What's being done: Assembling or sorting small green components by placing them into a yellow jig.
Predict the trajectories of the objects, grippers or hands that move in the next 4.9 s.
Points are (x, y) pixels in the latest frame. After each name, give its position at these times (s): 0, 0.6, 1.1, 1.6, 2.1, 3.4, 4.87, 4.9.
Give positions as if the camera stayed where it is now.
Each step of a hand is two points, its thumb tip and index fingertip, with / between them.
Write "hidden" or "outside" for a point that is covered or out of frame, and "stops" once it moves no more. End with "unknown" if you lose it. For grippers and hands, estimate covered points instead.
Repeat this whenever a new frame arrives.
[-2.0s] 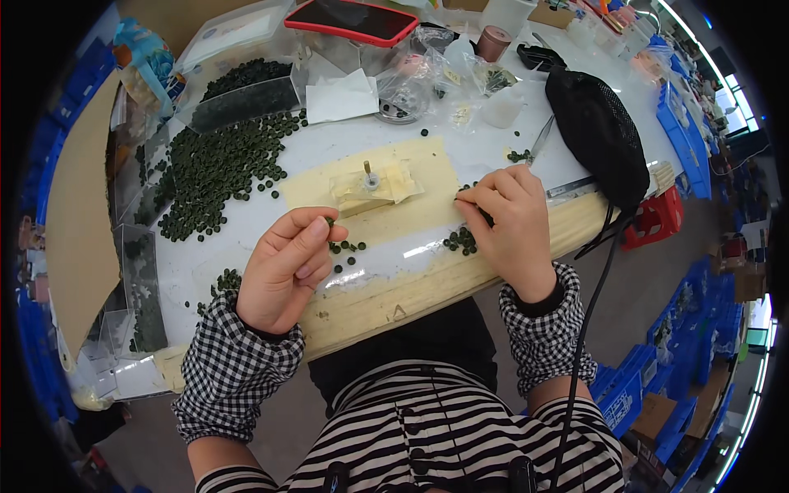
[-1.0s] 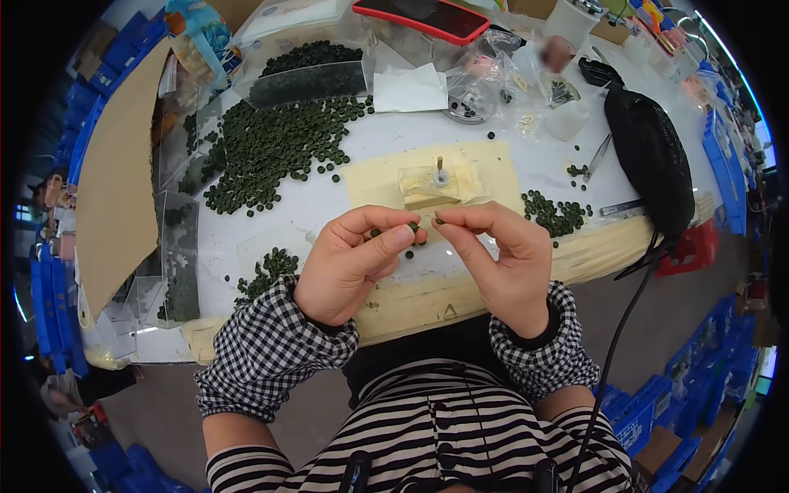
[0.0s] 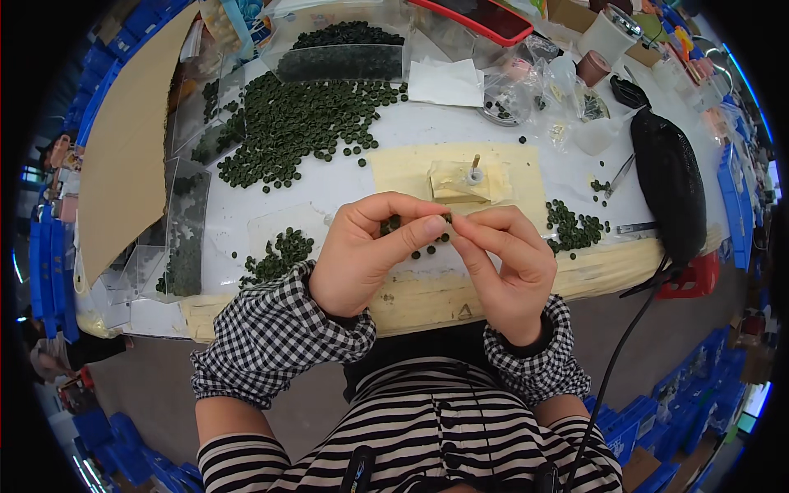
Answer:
left hand: (434, 227)/(443, 215) (431, 242)/(443, 219) (430, 239)/(439, 214) (433, 239)/(443, 219) (432, 240)/(442, 219) (425, 241)/(442, 224) (437, 248)/(450, 217) (436, 248)/(451, 216)

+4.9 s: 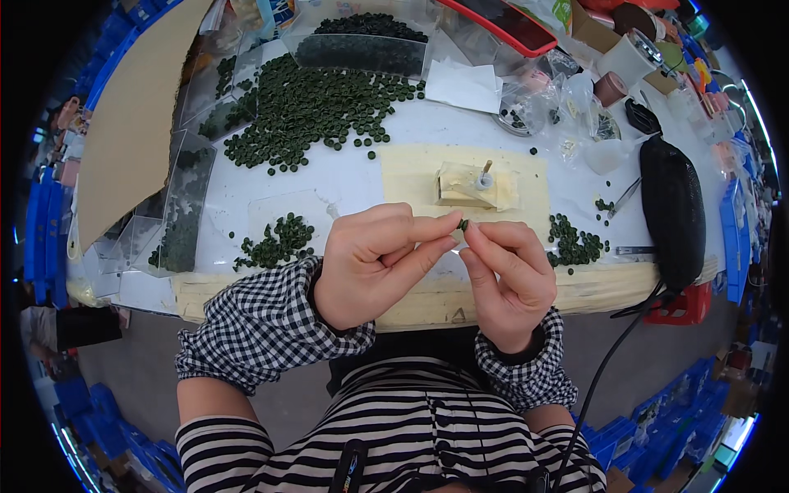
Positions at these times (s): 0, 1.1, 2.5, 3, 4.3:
wooden-handled glue needle: (487, 168) (487, 168) (493, 191) (482, 192) (488, 168)
small green disc: (461, 224) (435, 214) hidden hidden hidden
small green disc: (465, 226) (438, 214) hidden hidden hidden
left hand: (439, 249)/(458, 219) (400, 176)/(417, 170) (419, 191)/(448, 187) (423, 198)/(443, 211) (424, 208)/(443, 200)
right hand: (462, 253)/(468, 226) (481, 236)/(483, 213) (505, 186)/(511, 178) (496, 182)/(487, 180) (569, 221)/(573, 219)

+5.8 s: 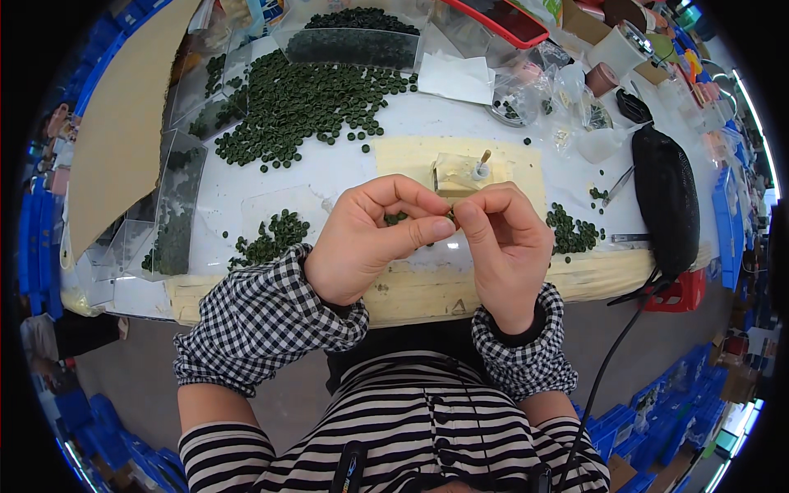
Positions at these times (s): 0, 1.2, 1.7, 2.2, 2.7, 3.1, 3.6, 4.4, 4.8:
right hand: (460, 211)/(460, 209) (459, 223)/(458, 207) (457, 229)/(457, 203) (451, 237)/(449, 206) stops

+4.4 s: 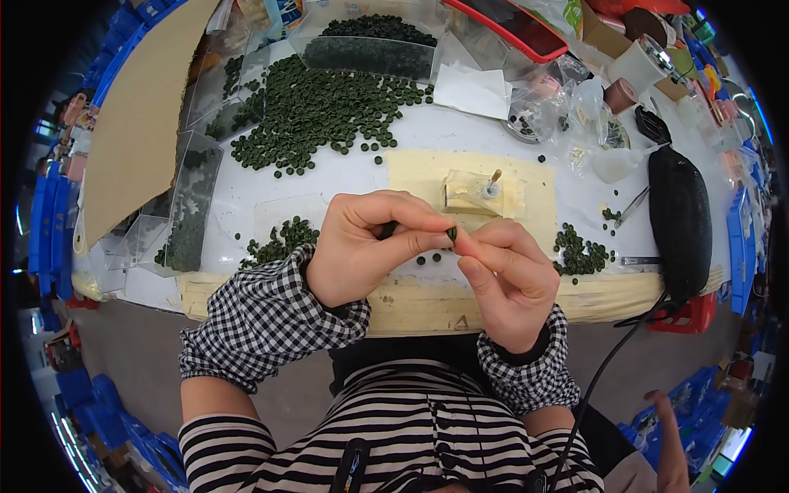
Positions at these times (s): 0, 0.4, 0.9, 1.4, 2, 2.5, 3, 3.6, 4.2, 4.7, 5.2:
wooden-handled glue needle: (496, 177) (496, 177) (496, 177) (496, 177) (500, 177) (498, 200) (484, 204) (495, 176) stops
small green disc: (450, 233) (451, 229) (434, 220) (434, 220) (434, 220) hidden hidden hidden hidden hidden hidden
small green disc: (454, 233) (455, 229) (437, 220) (437, 220) (437, 220) hidden hidden hidden hidden hidden hidden
small green disc: hidden hidden hidden hidden hidden (443, 216) (448, 220) (441, 217) (446, 221) (453, 230) (454, 231)
left hand: (437, 241)/(449, 224) (436, 237)/(444, 224) (407, 196)/(418, 180) (380, 154)/(405, 154) (390, 169)/(419, 172) (425, 213)/(450, 206) (430, 219)/(455, 207) (425, 216)/(447, 209) (430, 219)/(450, 213) (440, 232)/(453, 220) (443, 243)/(451, 222)
right hand: (460, 261)/(457, 234) (462, 256)/(460, 230) (496, 236)/(497, 216) (527, 198)/(532, 176) (519, 185)/(525, 174) (506, 198)/(501, 186) (490, 202)/(490, 189) (515, 186)/(521, 173) (574, 218)/(579, 217) (493, 236)/(498, 228) (473, 243)/(477, 227)

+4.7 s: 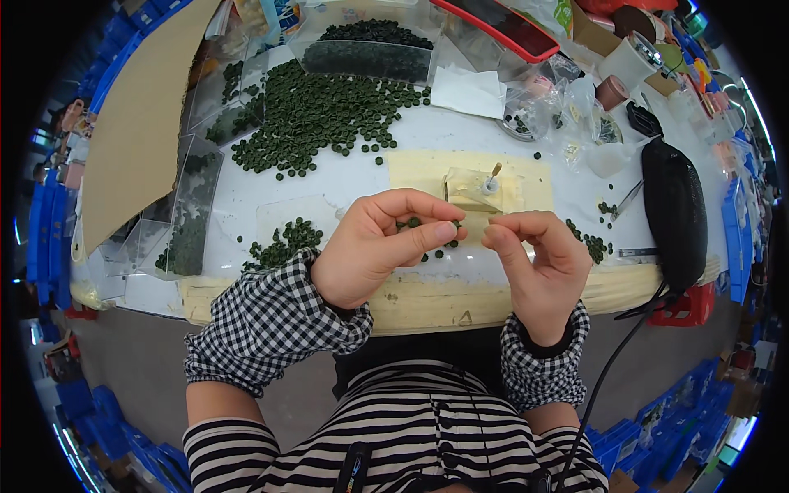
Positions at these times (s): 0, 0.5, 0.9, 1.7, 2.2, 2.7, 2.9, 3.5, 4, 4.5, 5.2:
small green disc: (487, 223) (476, 225) (463, 223) (454, 217) (453, 215) (457, 219) (457, 217) (457, 225) stops
left hand: (443, 227)/(456, 216) (447, 238)/(454, 217) (445, 237)/(452, 217) (438, 229)/(443, 209) (436, 228)/(444, 210) (435, 234)/(443, 216) (439, 230)/(447, 209) (434, 239)/(445, 221) (435, 242)/(446, 223) stops
right hand: (496, 229)/(500, 222) (476, 237)/(479, 222) (469, 237)/(470, 220) (463, 241)/(462, 219) (461, 245)/(459, 218) (463, 248)/(461, 220) (464, 247)/(462, 219) (464, 252)/(457, 227) (465, 255)/(458, 231) unknown

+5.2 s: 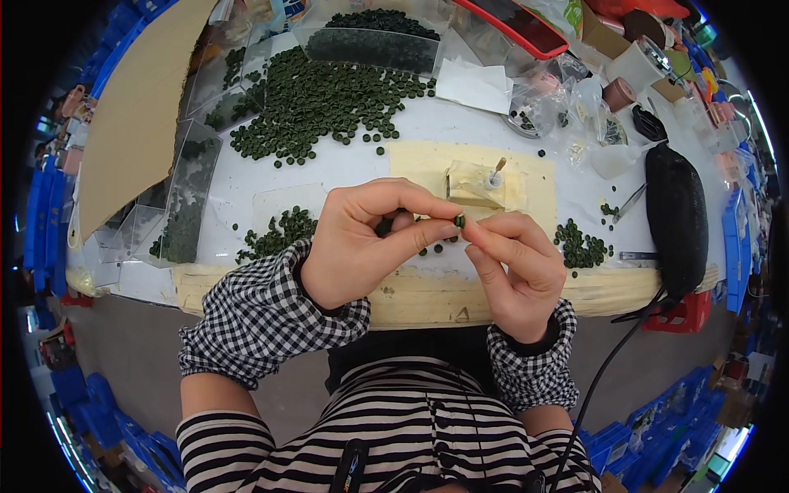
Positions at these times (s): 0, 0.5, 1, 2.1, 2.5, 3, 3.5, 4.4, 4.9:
wooden-handled glue needle: (499, 165) (499, 165) (499, 165) (524, 188) (511, 192) (509, 197) (498, 195) (500, 169) (500, 169)
left hand: (439, 238)/(451, 215) (439, 237)/(452, 212) (431, 228)/(437, 215) (421, 186)/(444, 189) (425, 190)/(446, 185) (431, 209)/(453, 196) (431, 215)/(453, 200) (422, 202)/(443, 194) (423, 202)/(442, 191)
right hand: (470, 247)/(466, 220) (471, 245)/(467, 219) (494, 227)/(496, 200) (537, 189)/(540, 172) (525, 187)/(519, 176) (526, 190)/(512, 177) (511, 190)/(501, 181) (581, 215)/(583, 211) (562, 228)/(568, 225)

